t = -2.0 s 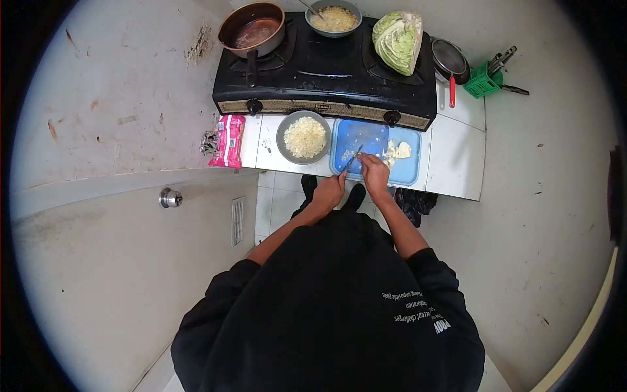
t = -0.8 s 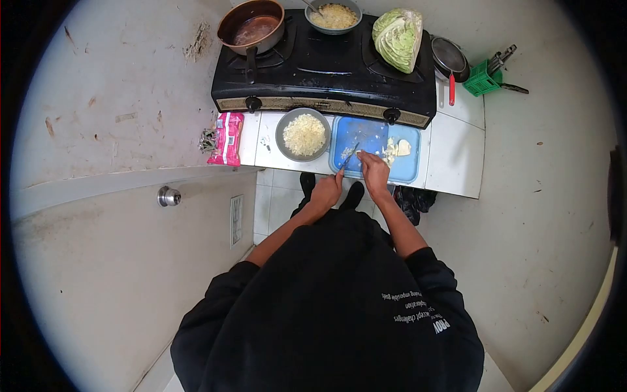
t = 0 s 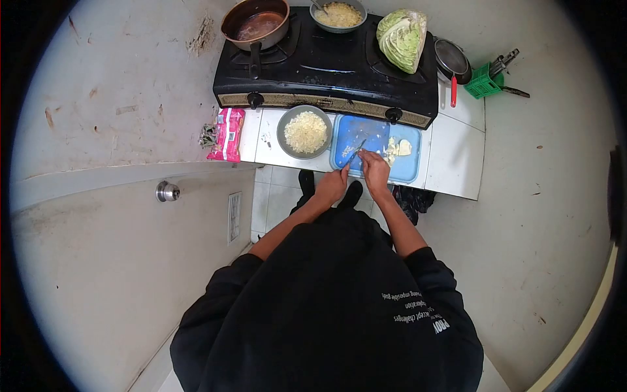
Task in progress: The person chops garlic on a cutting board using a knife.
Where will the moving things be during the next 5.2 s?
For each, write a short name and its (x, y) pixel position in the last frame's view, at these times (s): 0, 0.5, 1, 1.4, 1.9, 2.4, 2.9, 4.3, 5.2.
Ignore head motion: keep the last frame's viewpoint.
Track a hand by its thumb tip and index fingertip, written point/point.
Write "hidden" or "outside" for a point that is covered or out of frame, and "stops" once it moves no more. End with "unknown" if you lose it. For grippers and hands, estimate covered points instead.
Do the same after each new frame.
left hand: (348, 169)/(340, 180) (346, 170)/(338, 185) (348, 168)/(341, 181) (344, 168)/(338, 183) (349, 170)/(342, 183) (348, 170)/(341, 181) (352, 173)/(352, 191) (355, 172)/(353, 185) (353, 176)/(348, 186)

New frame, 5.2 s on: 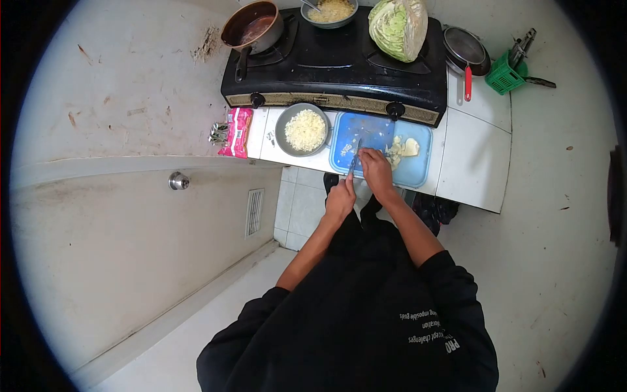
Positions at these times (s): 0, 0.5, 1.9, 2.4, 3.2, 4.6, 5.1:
left hand: (350, 176)/(347, 187) (351, 175)/(350, 189) (348, 163)/(348, 176) (352, 171)/(352, 183) (348, 171)/(350, 186) (346, 164)/(348, 178) (350, 170)/(352, 185)

